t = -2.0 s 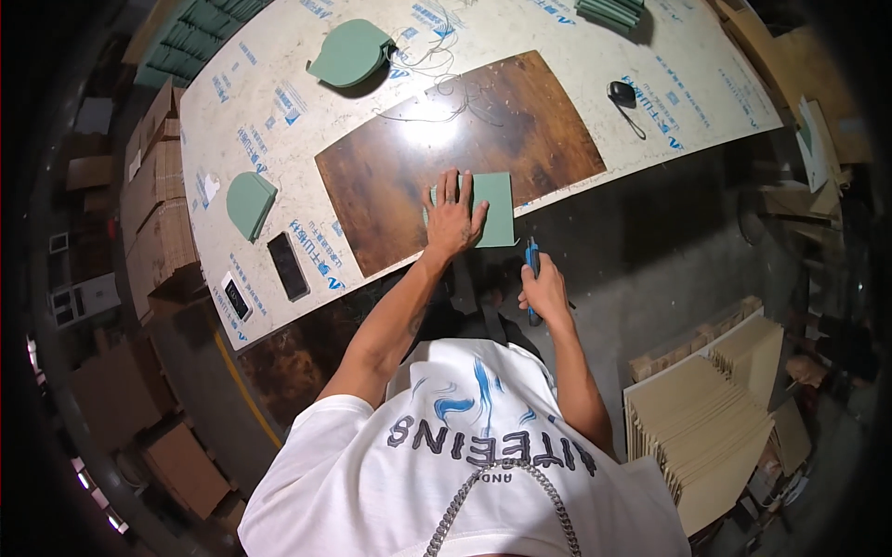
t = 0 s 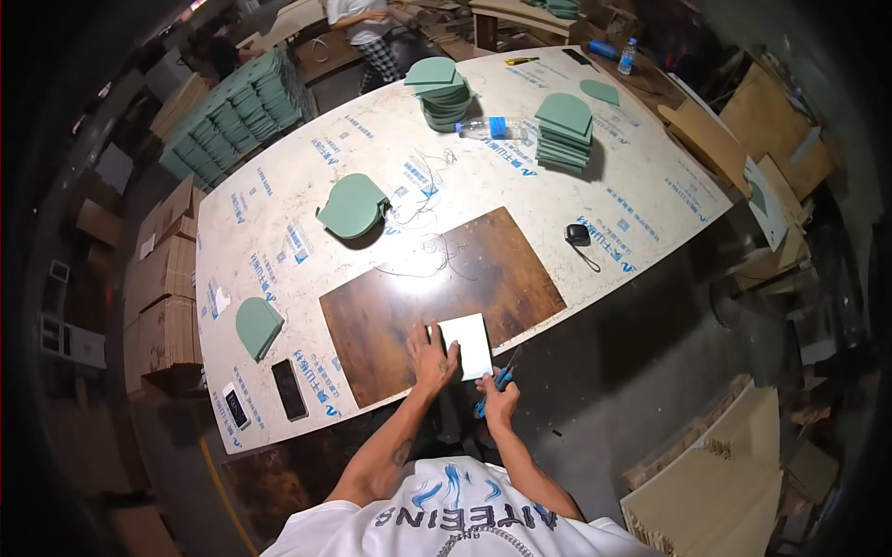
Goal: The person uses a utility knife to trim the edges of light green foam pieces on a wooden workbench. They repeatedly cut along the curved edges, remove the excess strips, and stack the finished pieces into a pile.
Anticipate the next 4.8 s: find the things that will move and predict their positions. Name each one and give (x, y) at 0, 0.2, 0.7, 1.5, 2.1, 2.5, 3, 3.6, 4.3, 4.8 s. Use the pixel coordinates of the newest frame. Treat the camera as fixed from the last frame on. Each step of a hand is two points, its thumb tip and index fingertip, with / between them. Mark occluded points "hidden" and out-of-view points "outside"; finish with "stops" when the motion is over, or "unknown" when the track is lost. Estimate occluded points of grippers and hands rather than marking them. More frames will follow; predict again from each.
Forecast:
light green arch-shaped panel: (457, 347) (466, 340) (469, 323) (473, 317) (477, 317) (478, 315) (467, 321) (467, 315) (465, 312) (459, 307)
blue and black utility knife: (499, 383) (518, 372) (507, 416) (526, 371) (521, 348) (513, 300) (520, 340) (523, 327) (518, 302) (514, 328)
thin curled edge strip: hidden hidden hidden hidden (516, 333) (512, 283) (515, 320) (516, 308) (517, 282) (514, 304)
left hand: (454, 346)/(434, 323) (444, 360)/(423, 347) (465, 311)/(443, 289) (469, 292)/(452, 273) (460, 292)/(454, 275) (462, 293)/(455, 274) (469, 300)/(449, 283) (466, 300)/(452, 283) (473, 297)/(464, 278) (456, 292)/(444, 278)
right hand: (484, 376)/(489, 370) (500, 363)/(501, 362) (510, 392)/(505, 398) (525, 388)/(528, 366) (522, 363)/(522, 340) (522, 312)/(517, 296) (521, 356)/(521, 336) (527, 340)/(523, 321) (525, 315)/(518, 297) (515, 342)/(515, 321)

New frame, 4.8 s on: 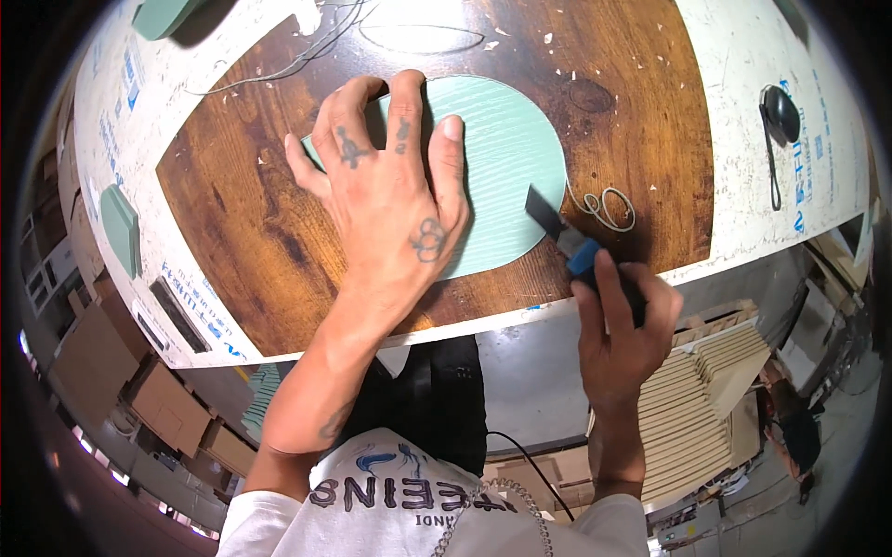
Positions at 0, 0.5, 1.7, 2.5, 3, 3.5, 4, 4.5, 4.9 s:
light green arch-shaped panel: (453, 178) (447, 175) (435, 174) (429, 168) (432, 172) (444, 193) (527, 292) (405, 289) (394, 217)
blue and black utility knife: (585, 259) (604, 213) (579, 235) (559, 128) (462, 53) (659, 205) (600, 357) (617, 371) (606, 342)
thin curled edge strip: (610, 209) (629, 166) (639, 187) (599, 74) outside outside stops
left hand: (450, 128)/(415, 83) (446, 128)/(413, 85) (415, 115)/(354, 78) (424, 131)/(391, 121) (449, 129)/(397, 123) (459, 126)/(437, 60) (562, 298)/(544, 210) (371, 307)/(309, 214) (337, 135)/(308, 105)
right hand: (574, 286)/(596, 251) (601, 244)/(613, 200) (573, 267)/(593, 226) (578, 157)/(567, 103) (488, 72)/(460, 25) (665, 215)/(670, 197) (573, 344)/(576, 338) (645, 379)/(619, 321) (596, 381)/(604, 328)

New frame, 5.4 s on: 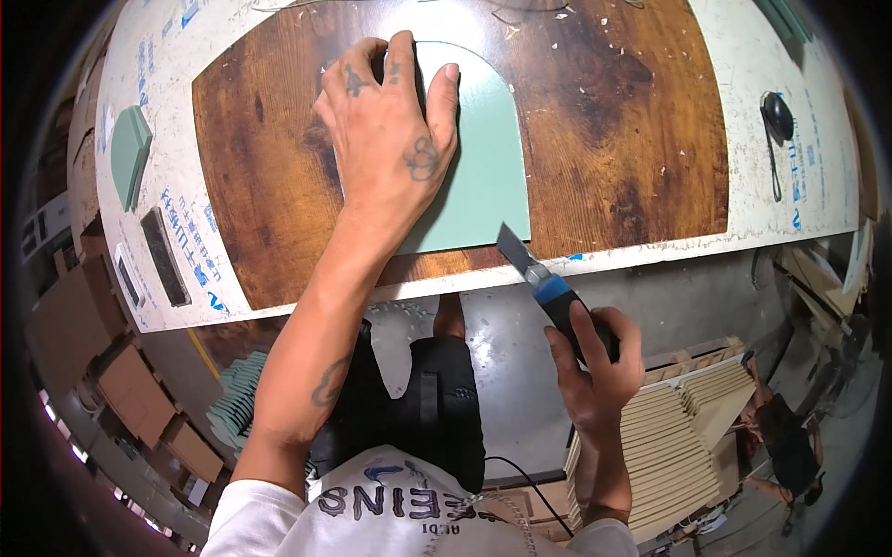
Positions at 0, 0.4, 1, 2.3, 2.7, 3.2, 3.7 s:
light green arch-shaped panel: (453, 156) (450, 156) (439, 151) (426, 149) (420, 148) (425, 128) (419, 128)
blue and black utility knife: (555, 295) (560, 287) (556, 178) (569, 165) (567, 117) (585, 203) (570, 148)
thin curled edge strip: hidden hidden (570, 120) (564, 92) (571, 60) (589, 160) (585, 69)
left hand: (450, 78)/(407, 42) (446, 79)/(430, 39) (438, 88)/(427, 42) (426, 95)/(398, 55) (442, 94)/(422, 47) (439, 89)/(404, 47) (435, 94)/(407, 48)
right hand: (552, 333)/(576, 303) (558, 328)/(581, 295) (565, 225)/(583, 182) (579, 207)/(597, 159) (590, 158)/(599, 108) (587, 247)/(612, 201) (581, 187)/(600, 136)

